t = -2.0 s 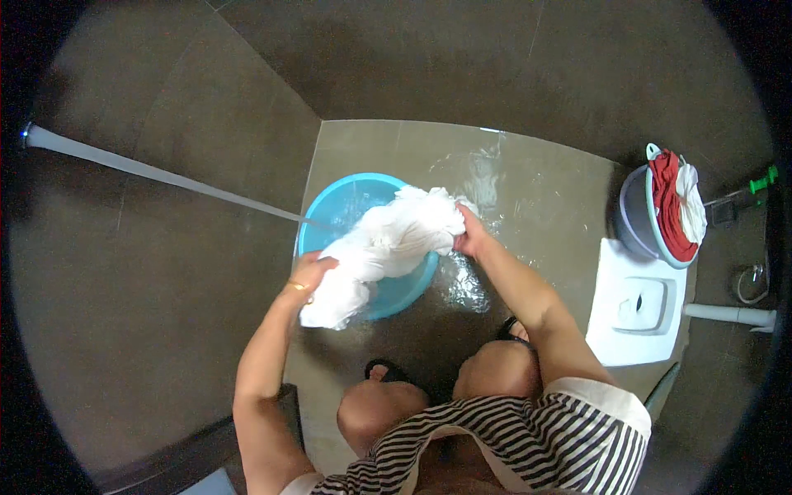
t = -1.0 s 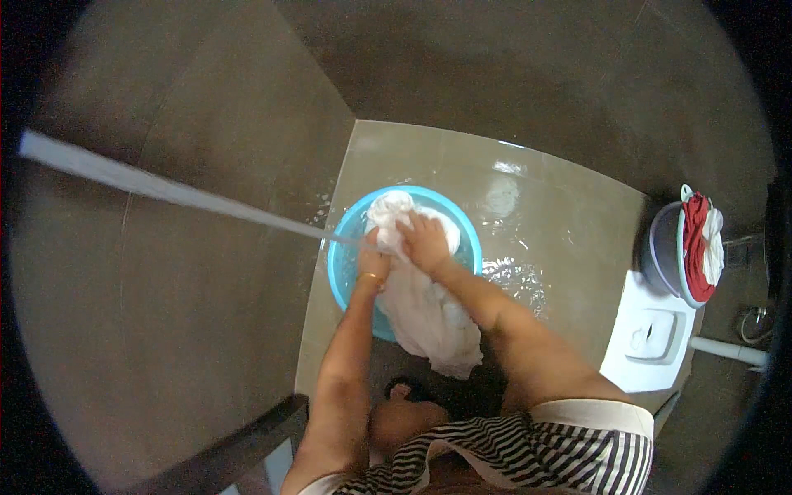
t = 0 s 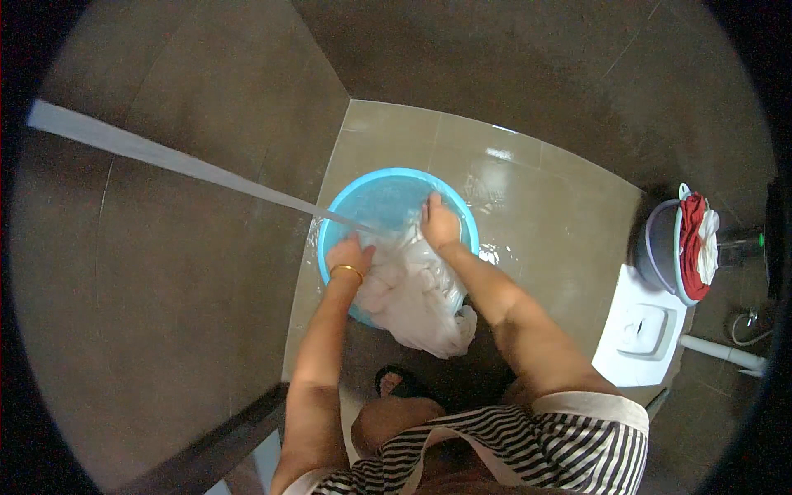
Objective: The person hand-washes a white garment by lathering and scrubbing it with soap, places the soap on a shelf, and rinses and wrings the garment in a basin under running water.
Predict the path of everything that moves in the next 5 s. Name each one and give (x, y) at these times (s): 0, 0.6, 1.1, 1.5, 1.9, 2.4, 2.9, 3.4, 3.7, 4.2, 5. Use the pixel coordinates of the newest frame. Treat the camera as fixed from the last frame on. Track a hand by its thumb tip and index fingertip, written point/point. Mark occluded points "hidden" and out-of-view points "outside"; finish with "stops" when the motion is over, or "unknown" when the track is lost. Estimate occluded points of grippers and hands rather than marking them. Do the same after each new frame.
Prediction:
white garment: (415, 292) (414, 267) (377, 259) (420, 288) (421, 289) (429, 302) (427, 295) (432, 299) (413, 281) (428, 296) (403, 285)
left hand: (378, 262)/(362, 247) (352, 262)/(336, 240) (274, 245)/(291, 231) (376, 245)/(362, 234) (382, 236)/(376, 225) (413, 226)/(402, 223) (390, 253)/(369, 239) (424, 240)/(413, 225) (468, 257)/(458, 247) (394, 239)/(374, 226) (463, 256)/(452, 243)
right hand: (410, 223)/(419, 207) (451, 208)/(456, 187) (432, 191)/(424, 168) (398, 231)/(399, 208) (428, 220)/(427, 213) (408, 213)/(393, 224) (416, 252)/(390, 233) (437, 204)/(418, 211) (420, 218)/(410, 229) (416, 243)/(409, 212) (424, 224)/(397, 229)

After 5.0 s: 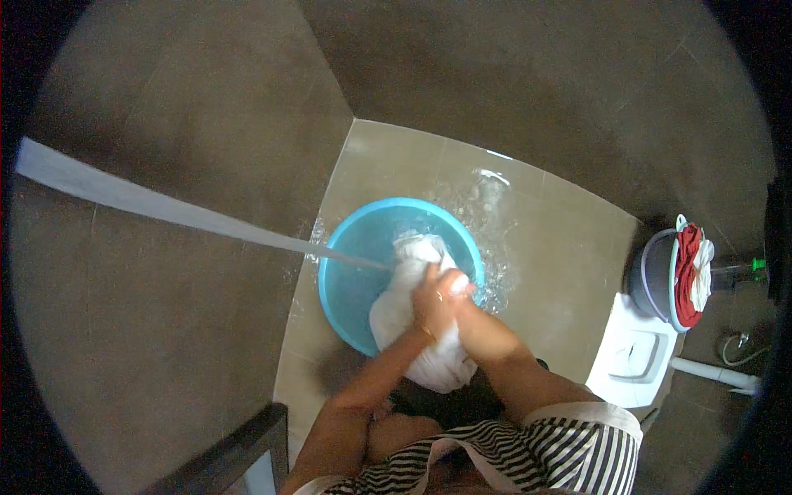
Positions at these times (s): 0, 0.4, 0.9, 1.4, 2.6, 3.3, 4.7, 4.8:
white garment: (405, 309) (418, 309) (409, 315) (405, 269) (515, 251) (602, 309) (443, 264) (442, 262)
left hand: (467, 284)/(457, 271) (387, 253)/(379, 245) (377, 265)/(372, 250) (349, 227)/(341, 204) (485, 324)/(464, 296) (427, 355)/(416, 303) (420, 311)/(405, 243) (422, 312)/(406, 247)
right hand: (428, 249)/(401, 252) (417, 251)/(428, 224) (410, 254)/(410, 238) (425, 199)/(424, 185) (518, 245)/(508, 207) unknown

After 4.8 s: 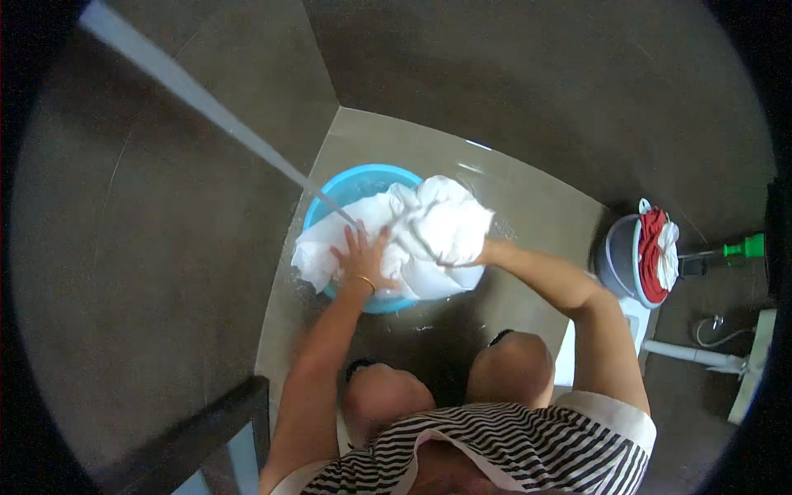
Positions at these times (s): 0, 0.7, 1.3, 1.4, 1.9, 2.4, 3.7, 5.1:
white garment: (411, 238) (374, 238) (431, 198) (429, 177) (475, 204) (435, 211) (436, 238) (455, 235)
left hand: (394, 286)/(378, 226) (374, 282)/(363, 256) (388, 289)/(375, 255) (392, 284)/(366, 240) (241, 189)/(225, 182) (323, 208)/(306, 190) (370, 239)/(364, 222) (397, 207)/(386, 205)
right hand: (433, 245)/(421, 229) (380, 280)/(364, 259) (443, 185)/(429, 161) (450, 167)/(418, 131) (668, 130)/(638, 73) (510, 144)/(496, 143) (393, 234)/(396, 215) (414, 219)/(398, 218)

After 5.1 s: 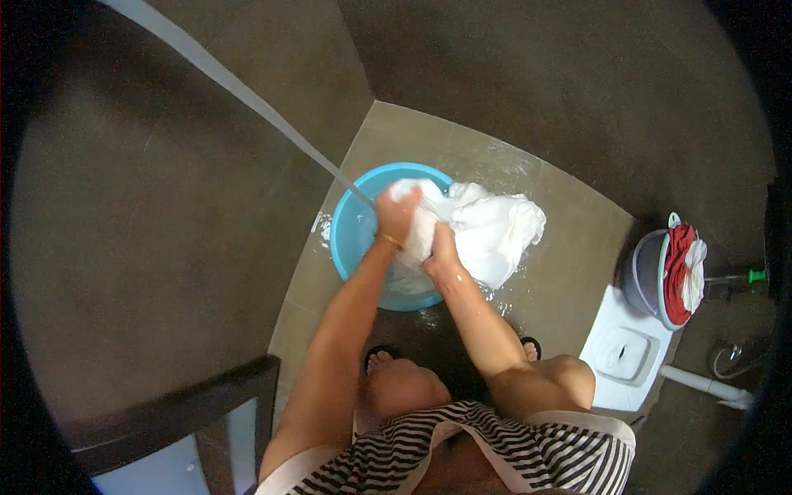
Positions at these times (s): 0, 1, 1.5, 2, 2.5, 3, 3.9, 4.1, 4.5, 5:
white garment: (468, 233) (441, 226) (418, 219) (393, 248) (392, 240) (412, 232) (637, 394) (686, 395) (699, 293) (677, 262)
blue plastic basin: (396, 236) (396, 236) (396, 236) (396, 236) (396, 236) (391, 248) (303, 375) (262, 359) (288, 305) (375, 256)
left hand: (411, 200)/(401, 198) (409, 263)/(415, 255) (327, 247)/(332, 218) (398, 287)/(391, 257) (380, 279)/(380, 269) (348, 303)/(351, 305) (280, 373)/(270, 385) (288, 377)/(272, 380) (301, 322)/(280, 315) (356, 306)/(341, 299)
right hand: (428, 213)/(413, 212) (499, 167)/(490, 163) (482, 173)/(478, 141) (426, 269)/(413, 266) (395, 258)/(387, 251) (449, 275)/(450, 266) (662, 455)/(654, 434) unknown

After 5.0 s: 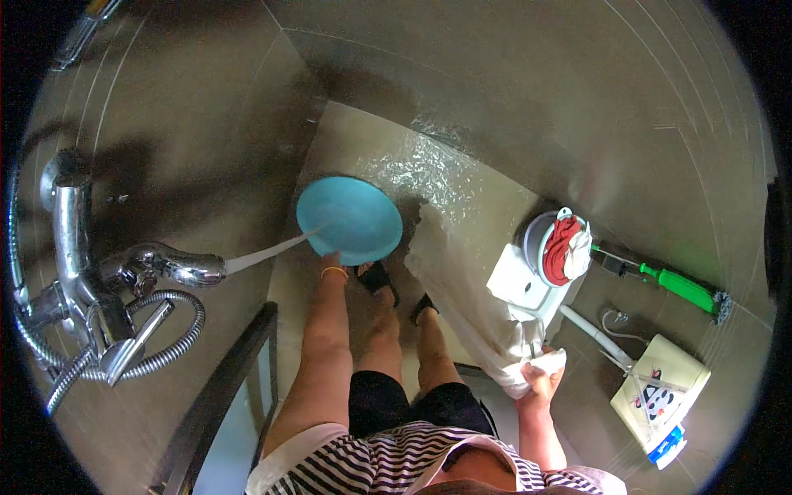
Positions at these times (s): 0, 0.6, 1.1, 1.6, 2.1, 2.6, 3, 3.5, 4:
white garment: (470, 303) (449, 306) (439, 284) (433, 277) (455, 307) (382, 352) (307, 237) (323, 237) (329, 231)
blue plastic basin: (349, 220) (303, 314) (340, 245) (347, 225) (353, 227) (341, 230) stops
left hand: (337, 256)/(326, 251) (318, 305)/(310, 310) (330, 287)/(329, 287) (343, 266)/(346, 268) (374, 281)/(353, 275) (366, 360)/(314, 293) (313, 250)/(288, 228) (273, 261)/(290, 242) (311, 268)/(315, 251)
right hand: (526, 371)/(537, 342) (505, 366)/(514, 339) (491, 331)/(496, 306) (475, 330)/(479, 316) (496, 357)/(498, 356) (422, 373)/(413, 328) (293, 223)/(300, 215) (322, 202)/(329, 178) (313, 228)/(316, 224)

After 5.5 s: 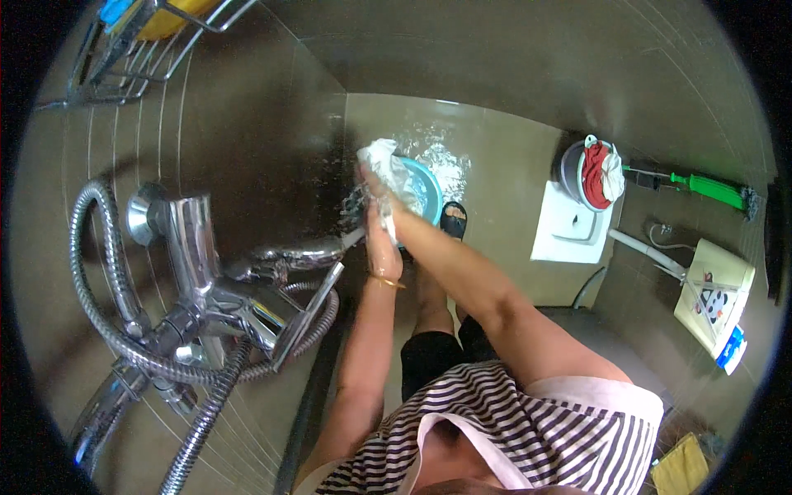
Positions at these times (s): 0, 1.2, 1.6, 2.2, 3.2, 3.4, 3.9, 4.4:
white garment: (386, 179) (370, 200) (384, 235) (371, 210) (364, 222) (387, 199) (384, 209) (375, 227)
left hand: (386, 205)/(388, 192) (340, 200)/(353, 193) (348, 244)/(364, 231) (364, 226)/(378, 216) (323, 198)/(328, 205) (376, 229)/(371, 217) (350, 208)/(361, 204) (331, 256)/(345, 228)
right hand: (355, 190)/(348, 187) (357, 222)/(345, 231) (370, 201)/(372, 213) (364, 240)/(363, 230) (362, 245)/(348, 222) (368, 192)/(354, 204) (365, 199)/(353, 205) (389, 233)/(382, 233)

